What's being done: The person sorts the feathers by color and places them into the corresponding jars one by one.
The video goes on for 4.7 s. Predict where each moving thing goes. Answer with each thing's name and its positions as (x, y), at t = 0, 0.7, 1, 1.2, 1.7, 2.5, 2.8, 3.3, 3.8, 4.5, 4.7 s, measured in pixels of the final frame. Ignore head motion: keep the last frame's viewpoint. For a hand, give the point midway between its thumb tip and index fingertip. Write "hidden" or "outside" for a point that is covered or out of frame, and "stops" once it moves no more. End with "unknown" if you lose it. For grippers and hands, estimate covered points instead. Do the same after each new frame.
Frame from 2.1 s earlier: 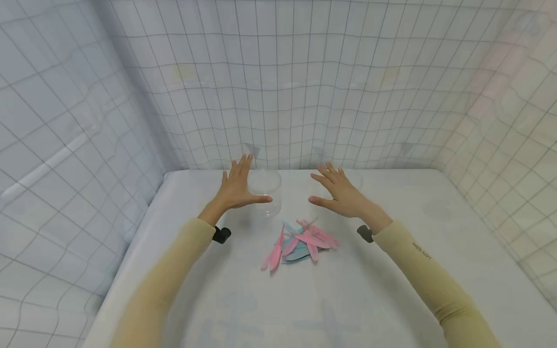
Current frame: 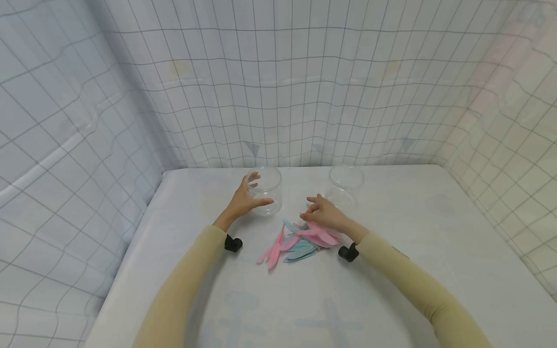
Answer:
pink feather: (320, 233) (297, 187) (282, 166) (275, 163) (268, 196) stops
pink feather: (310, 252) (310, 252) (310, 252) (310, 252) (310, 252) (310, 252) (310, 252) (310, 252) (307, 250) (302, 233) (300, 223)
right hand: (294, 218) (284, 167) (274, 145) (267, 145) (265, 163) (278, 209) (279, 223) (282, 233) (281, 230) (280, 210) (281, 199)

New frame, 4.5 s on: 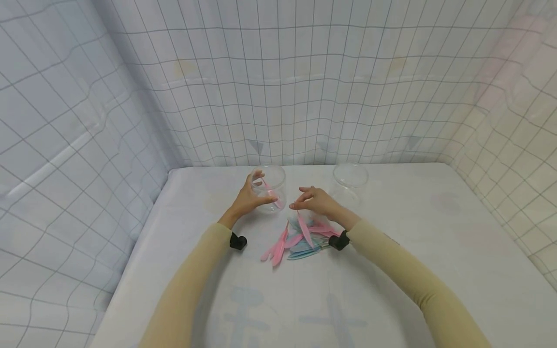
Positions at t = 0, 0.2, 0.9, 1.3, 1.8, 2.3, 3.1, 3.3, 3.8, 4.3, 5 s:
pink feather: (305, 230) (303, 220) (283, 176) (273, 173) (271, 193) hidden hidden hidden hidden hidden hidden
pink feather: (326, 231) (326, 231) (326, 231) (326, 231) (326, 231) (326, 231) (326, 231) (324, 231) (322, 228) (319, 219) (288, 173)
right hand: (284, 208) (284, 196) (275, 150) (266, 151) (270, 169) (285, 199) (292, 223) (292, 225) (291, 220) (288, 200) (271, 143)

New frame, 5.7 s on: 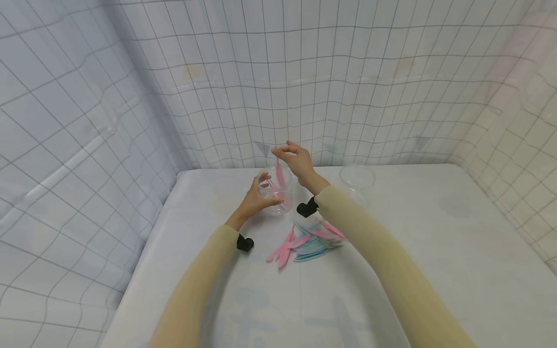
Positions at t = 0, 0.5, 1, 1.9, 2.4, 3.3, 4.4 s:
pink feather: (280, 175) (280, 197) hidden hidden hidden hidden hidden
pink feather: (325, 234) (325, 234) (325, 234) (325, 234) (328, 236) (318, 212) (282, 172)
right hand: (266, 152) (279, 166) (288, 194) (296, 229) (296, 232) (292, 197) (272, 152)

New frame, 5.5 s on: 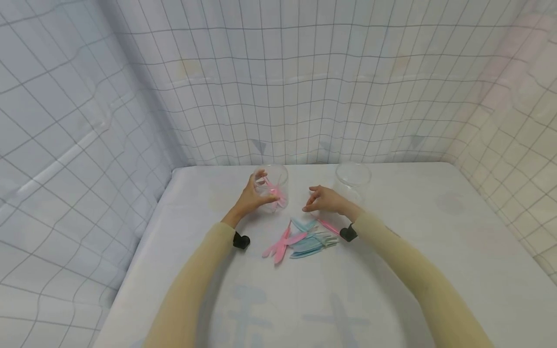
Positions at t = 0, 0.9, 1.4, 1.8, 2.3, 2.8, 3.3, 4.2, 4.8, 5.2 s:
pink feather: (330, 226) (329, 225) (318, 219) (315, 217) (300, 189) (280, 164) (276, 189) hidden hidden hidden
right hand: (298, 209) (296, 214) (293, 203) (292, 197) (284, 163) (276, 138) (277, 167) (289, 214) (291, 218) (292, 206)

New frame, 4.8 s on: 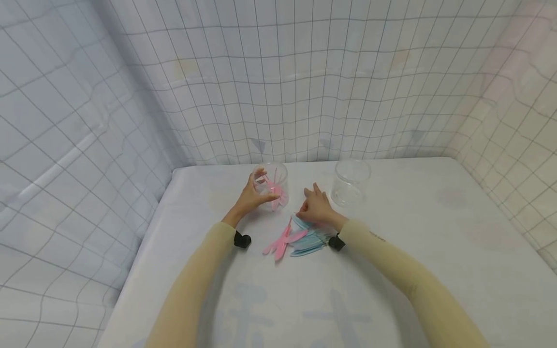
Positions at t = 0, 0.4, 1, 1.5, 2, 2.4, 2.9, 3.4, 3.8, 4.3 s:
pink feather: (314, 221) (316, 218) (297, 177) (281, 179) (279, 194) hidden hidden hidden hidden hidden
pink feather: (296, 237) (296, 237) (296, 237) (296, 237) (296, 237) (296, 237) (296, 237) (296, 233) (297, 234) (293, 201)
right hand: (292, 217) (293, 205) (286, 161) (275, 157) (287, 175) (298, 214) (304, 227) (306, 227) (306, 228) (301, 198)

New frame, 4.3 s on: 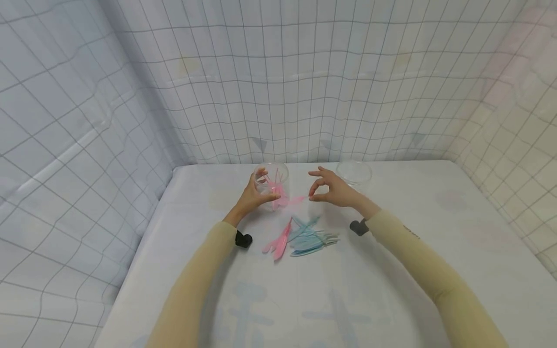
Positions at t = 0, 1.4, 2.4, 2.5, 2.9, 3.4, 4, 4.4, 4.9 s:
pink feather: (294, 201) (277, 192) hidden hidden hidden hidden hidden hidden hidden
pink feather: (281, 246) (281, 246) (274, 247) (274, 247) (274, 239) (272, 242) (268, 237) (269, 219) (281, 171)
pink feather: hidden hidden (274, 244) (274, 244) (275, 242) (272, 245) (270, 242) (265, 235) (265, 235)
right hand: (303, 199) (284, 212) (288, 228) (288, 228) (287, 226) (290, 234) (290, 238) (289, 218) (298, 166)

